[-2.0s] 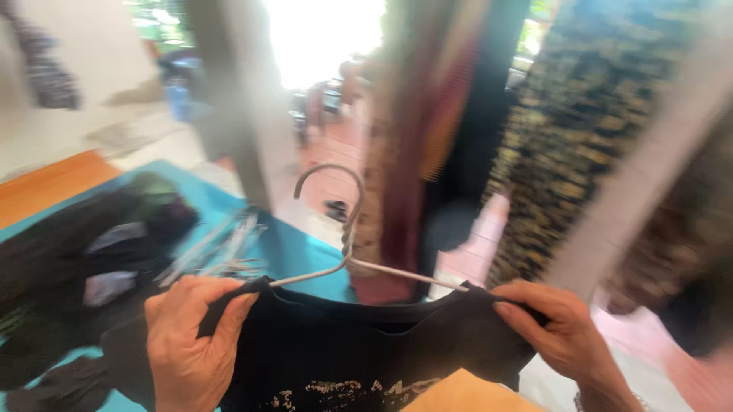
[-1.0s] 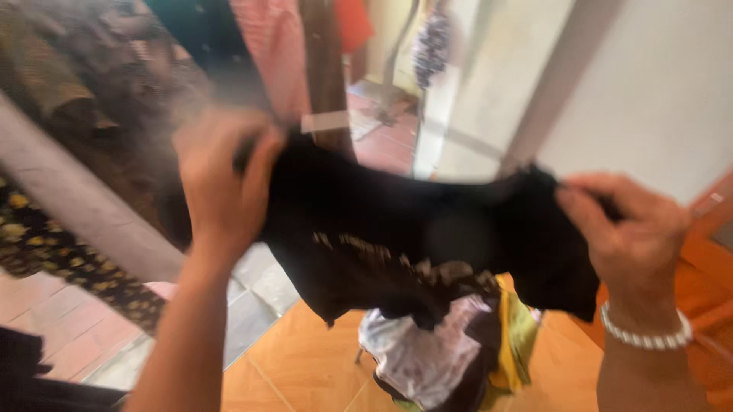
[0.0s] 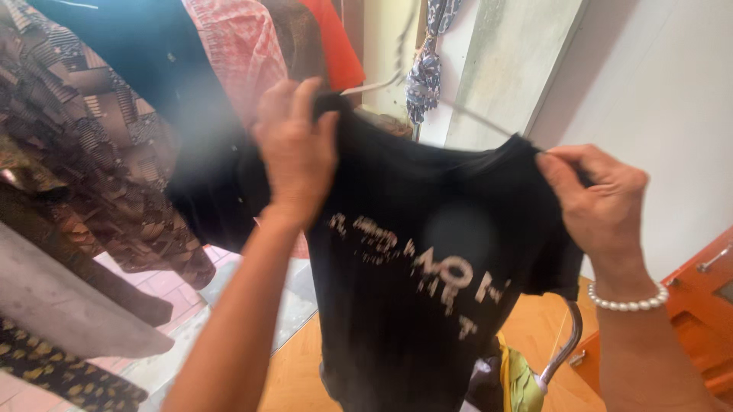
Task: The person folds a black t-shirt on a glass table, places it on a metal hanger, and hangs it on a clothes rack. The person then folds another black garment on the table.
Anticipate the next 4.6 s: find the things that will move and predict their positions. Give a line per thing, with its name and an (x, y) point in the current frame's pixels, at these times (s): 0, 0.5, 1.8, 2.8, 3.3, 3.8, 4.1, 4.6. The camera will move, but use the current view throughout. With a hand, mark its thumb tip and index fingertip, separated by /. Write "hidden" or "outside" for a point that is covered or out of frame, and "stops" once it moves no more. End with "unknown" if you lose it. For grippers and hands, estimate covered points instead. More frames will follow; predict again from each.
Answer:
black t-shirt with printed lettering: (412, 269) (432, 195) (362, 77) (341, 71) (335, 53) (351, 68) (343, 60) (342, 33)
metal wire hanger: (410, 82) (456, 28) outside outside outside outside outside outside
left hand: (333, 115)/(317, 90) (550, 98)/(539, 99) outside outside outside outside outside outside
right hand: (543, 159)/(543, 161) (563, 114)/(569, 120) (406, 6)/outside outside outside outside outside outside

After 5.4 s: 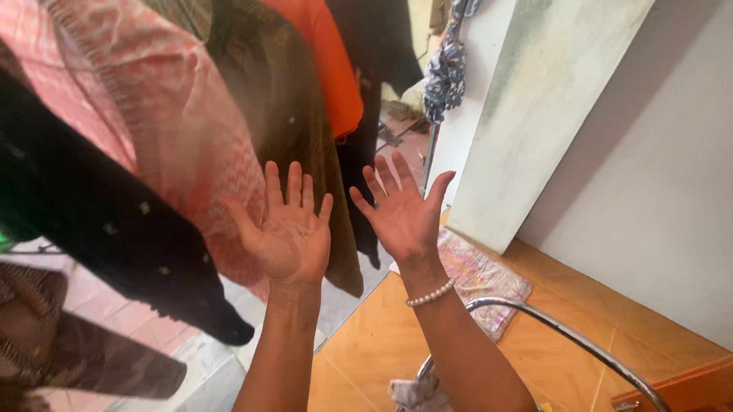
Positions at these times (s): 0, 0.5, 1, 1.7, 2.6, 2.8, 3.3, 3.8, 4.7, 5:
left hand: (223, 204)/(276, 160) (134, 288)/(208, 217) outside unknown
right hand: (454, 170)/(394, 155) (383, 213)/(319, 203) (154, 324)/(50, 376) outside unknown

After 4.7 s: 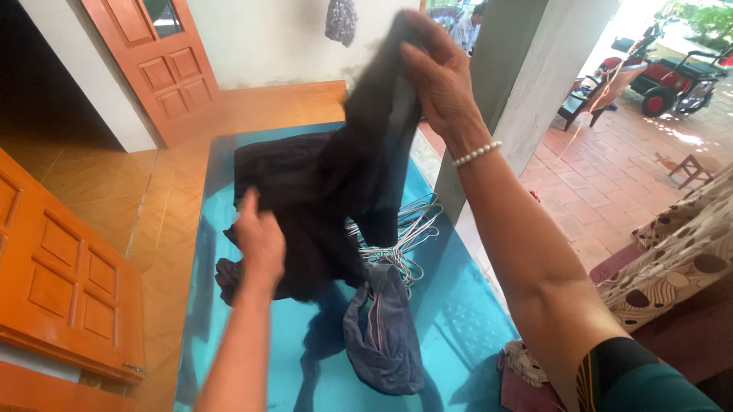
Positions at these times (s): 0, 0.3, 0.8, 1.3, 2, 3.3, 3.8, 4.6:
black long-sleeved garment: (326, 200) (282, 193) (296, 357) (339, 357) (331, 368) (348, 400) (339, 357) (345, 399)
gray-blue underwear: (381, 330) (381, 330) (381, 330) (374, 304) (243, 261) (263, 278) stops
left hand: (267, 214)/(257, 186) (222, 161)/(233, 121) (257, 274)/(274, 230) (333, 345)/(305, 318) (331, 346)/(337, 324) (323, 312)/(329, 311) (267, 300)/(263, 292) (358, 323)/(355, 313)
right hand: (407, 55)/(407, 17) (380, 146)/(375, 112) (379, 331)/(385, 282) (386, 284)/(380, 273) (270, 239)/(275, 218) (353, 361)/(351, 327) (392, 295)/(387, 291) (371, 304)/(365, 274)

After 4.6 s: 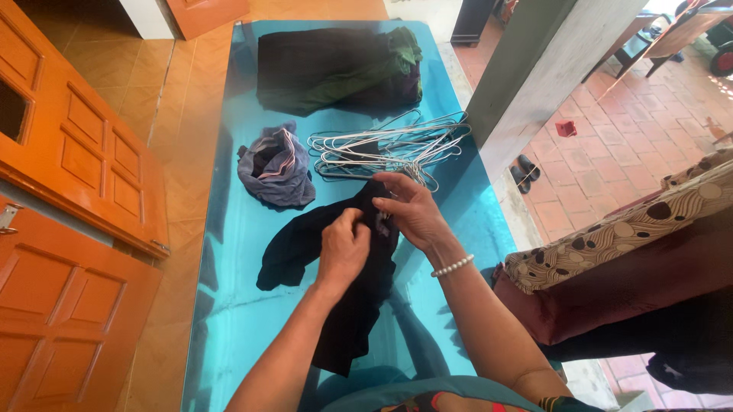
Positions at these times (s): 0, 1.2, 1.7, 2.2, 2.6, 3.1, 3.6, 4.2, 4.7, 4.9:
black long-sleeved garment: (344, 275) (356, 267) (362, 276) (355, 284) (352, 273) (350, 271) (352, 267) (356, 265) (362, 265) (365, 264)
left hand: (362, 221)/(360, 213) (292, 236)/(286, 212) (373, 223)/(369, 205) (357, 236)/(355, 218) (339, 226)/(342, 208) (338, 238)/(338, 226) (337, 235)/(334, 235) (360, 243)/(355, 239) (358, 237)/(355, 233) (360, 248)/(353, 233)
right hand: (377, 204)/(375, 177) (412, 201)/(406, 183) (383, 230)/(374, 199) (377, 237)/(371, 224) (364, 235)/(364, 224) (364, 233)/(362, 219) (365, 233)/(364, 218) (375, 226)/(372, 212) (377, 233)/(373, 220) (383, 226)/(384, 216)

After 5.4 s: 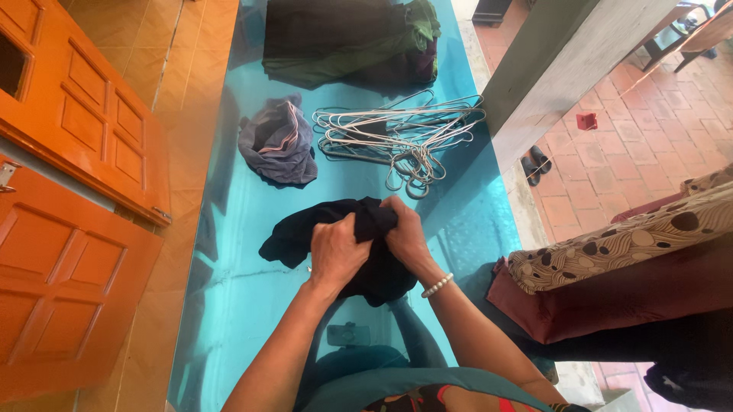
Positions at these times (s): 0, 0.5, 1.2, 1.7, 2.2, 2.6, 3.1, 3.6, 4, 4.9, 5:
black long-sleeved garment: (364, 252) (368, 240) (352, 252) (346, 249) (337, 248) (341, 237) (335, 248) (338, 245) (339, 250) (348, 248) (353, 245)
left hand: (367, 231)/(359, 230) (353, 206)/(350, 185) (351, 217)/(341, 216) (353, 223)/(356, 218) (325, 212)/(334, 210) (301, 215)/(294, 211) (343, 196)/(339, 190) (322, 184)/(321, 171) (335, 196)/(336, 181) (325, 224)/(330, 213) (316, 225)/(317, 213)
right hand: (382, 220)/(382, 212) (382, 213)/(381, 189) (363, 230)/(364, 223) (360, 243)/(359, 236) (368, 211)/(362, 207) (396, 185)/(389, 185) (365, 193)/(361, 192) (376, 197)/(380, 186) (354, 218)/(359, 217) (363, 206)/(368, 175) (382, 194)/(393, 163)

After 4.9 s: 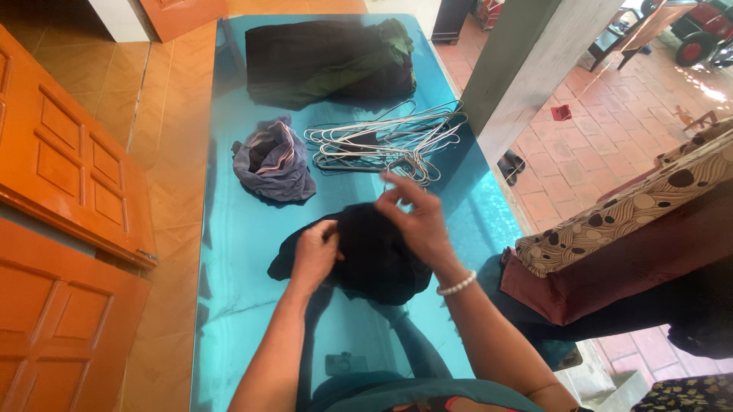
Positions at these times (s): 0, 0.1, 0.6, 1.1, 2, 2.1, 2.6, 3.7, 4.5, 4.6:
left hand: (339, 233)/(342, 223) (330, 236)/(328, 224) (331, 222)/(337, 219) (266, 227)/(258, 226) (368, 224)/(385, 208) (364, 218)/(376, 207) (331, 214)/(348, 208) (329, 204)/(335, 210) (365, 226)/(370, 225) (363, 222)/(366, 227)
right hand: (381, 206)/(383, 176) (400, 191)/(405, 161) (405, 194)/(407, 165) (498, 157)/(508, 145) (392, 207)/(387, 203) (386, 226)/(377, 213) (378, 225)/(369, 214) (375, 215)/(374, 207) (376, 215)/(373, 201) (381, 209)/(377, 197)

